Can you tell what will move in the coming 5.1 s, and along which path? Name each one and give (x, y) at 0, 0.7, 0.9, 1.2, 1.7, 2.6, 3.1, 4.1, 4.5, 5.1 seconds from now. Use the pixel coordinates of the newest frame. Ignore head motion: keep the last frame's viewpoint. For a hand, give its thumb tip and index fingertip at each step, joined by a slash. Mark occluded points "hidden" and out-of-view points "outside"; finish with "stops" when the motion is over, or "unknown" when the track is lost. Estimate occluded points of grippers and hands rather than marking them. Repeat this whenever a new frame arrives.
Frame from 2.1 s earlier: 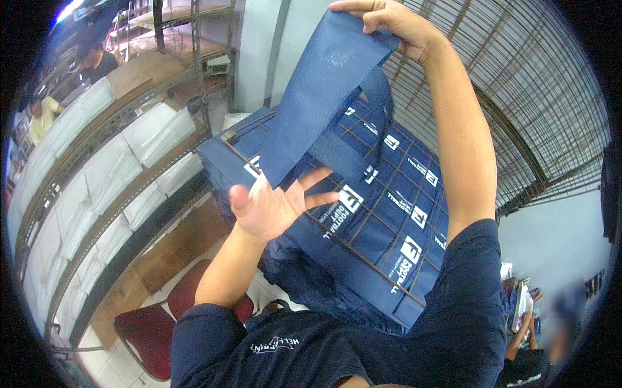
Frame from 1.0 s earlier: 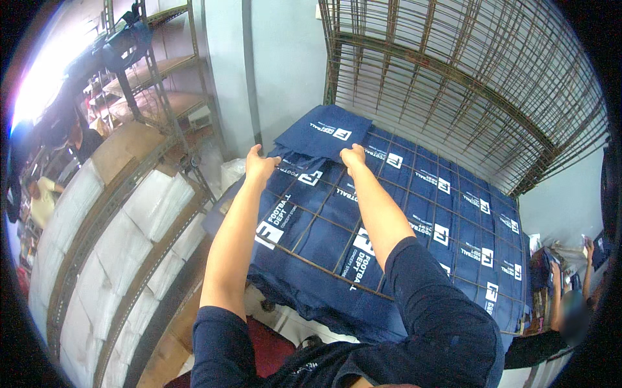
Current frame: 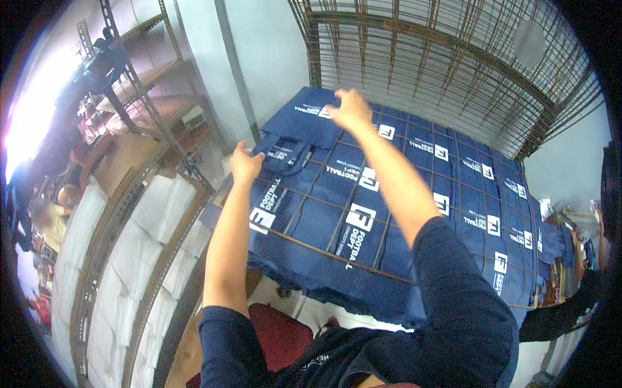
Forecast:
navy printed tote bag: hidden (543, 241) (543, 241) (541, 238) (536, 238) (582, 252) (593, 237) (371, 109) (368, 130) (364, 127)
left hand: (262, 156)/(243, 142) (264, 337)/(258, 337) (320, 344)/(313, 341) (328, 362)/(318, 362) outside (562, 291)/(556, 309) (564, 277)/(569, 244) (320, 121)/(304, 97) (216, 262)/(201, 249) (290, 357)/(281, 356)
right hand: (329, 109)/(338, 97) (588, 240)/(589, 238) (548, 271)/(549, 272) (524, 255)/(527, 250) (521, 243)/(521, 242) unknown

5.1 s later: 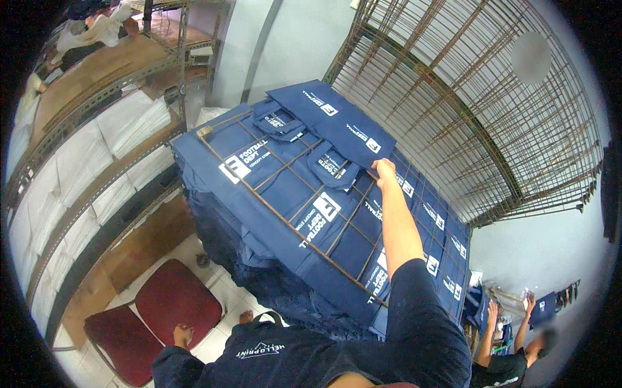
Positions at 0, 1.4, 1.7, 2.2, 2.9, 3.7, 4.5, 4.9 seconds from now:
navy printed tote bag: hidden (465, 312) (463, 311) (454, 319) (490, 365) (524, 311) (435, 153) (399, 179)
left hand: (192, 328)/(183, 324) (228, 341)/(220, 337) (220, 358)/(209, 354) (202, 314)/(182, 307) (372, 189)/(368, 165) (386, 198)/(374, 175) (148, 189)/(137, 174) (193, 329)/(188, 328)
right hand: (374, 164)/(379, 159) (442, 315)/(449, 314) (442, 313)/(446, 313) (447, 336)/(446, 337) (500, 369)/(500, 363) (540, 310)/(551, 279) (453, 213)/(456, 190) (421, 209)/(426, 198)

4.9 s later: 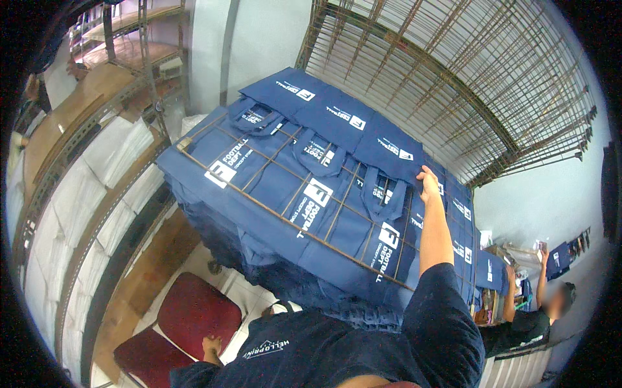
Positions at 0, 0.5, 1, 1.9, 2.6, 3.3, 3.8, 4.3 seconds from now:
navy printed tote bag: hidden hidden (488, 271) (488, 271) (488, 271) (489, 279) (499, 299) (505, 280)
left hand: (218, 336)/(213, 336) (207, 312)/(200, 309) (215, 324)/(210, 321) (242, 336)/(237, 331) (249, 348)/(230, 341) (502, 265)/(475, 263) (506, 295)/(506, 294) (500, 273)/(507, 257)
right hand: (417, 177)/(421, 165) (414, 177)/(417, 166) (437, 170)/(447, 159) (462, 288)/(467, 287) (450, 263)/(456, 261) (500, 285)/(498, 283) (484, 357)/(483, 348) (485, 319)/(492, 303)

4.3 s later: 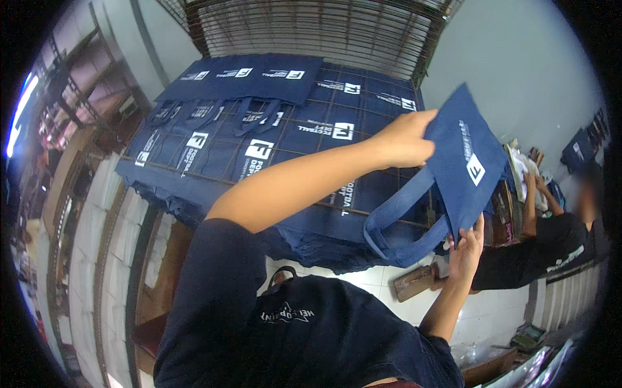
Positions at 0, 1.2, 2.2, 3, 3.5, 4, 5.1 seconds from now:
navy printed tote bag: (466, 160) (340, 86) stops
navy printed tote bag: hidden hidden hidden (475, 170) (472, 190) (500, 186) (399, 105)
left hand: (431, 146)/(441, 121) (183, 262)/(177, 261) (238, 299)/(234, 298) (229, 323)/(220, 320) (246, 305)/(235, 301) (270, 289)/(260, 285) (265, 308)/(257, 311)
right hand: (464, 230)/(476, 205) (379, 108)/(385, 97) (470, 120)/(477, 114) (459, 194)/(463, 192) (473, 219)/(475, 220) (515, 186)/(516, 164) (436, 124)/(433, 111)

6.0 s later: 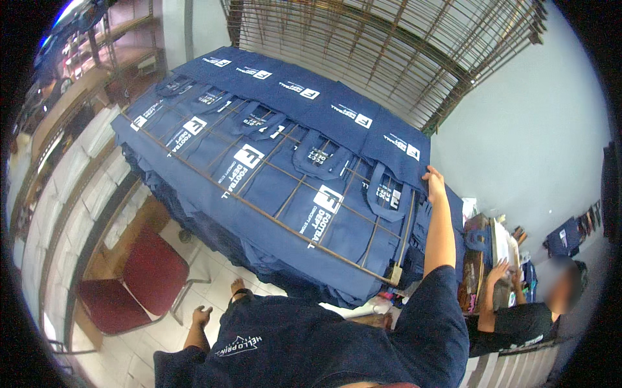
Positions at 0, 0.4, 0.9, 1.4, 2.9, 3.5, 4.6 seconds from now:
navy printed tote bag: hidden hidden (479, 246) (476, 246) (447, 132) (181, 22) (166, 86)
left hand: (212, 309)/(203, 308) (211, 310)/(202, 307) (193, 297)/(185, 292) (174, 302)/(165, 298) (322, 72)/(396, 106) (140, 22)/(150, 11) (139, 96)/(142, 88)
right hand: (424, 176)/(427, 165) (441, 184)/(449, 175) (444, 264)/(434, 267) (450, 262)/(459, 266) (512, 149)/(512, 135) (203, 14)/(215, 1) (171, 97)/(196, 81)

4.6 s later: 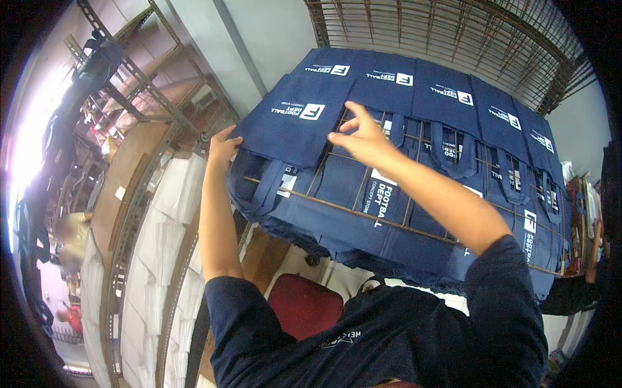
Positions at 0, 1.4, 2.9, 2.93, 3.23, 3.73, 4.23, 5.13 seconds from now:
navy printed tote bag: hidden hidden (592, 273) (593, 275) hidden (521, 155) (377, 129) (368, 133)
left hand: (239, 139)/(236, 126) (205, 140)/(187, 136) unknown
right hand: (333, 138)/(351, 106) (569, 247)/(576, 227) (591, 270)/(589, 266) (588, 273)/(587, 268) (576, 309)/(579, 282) (532, 226)/(546, 190) (421, 167)/(426, 137) (406, 172)/(416, 147)

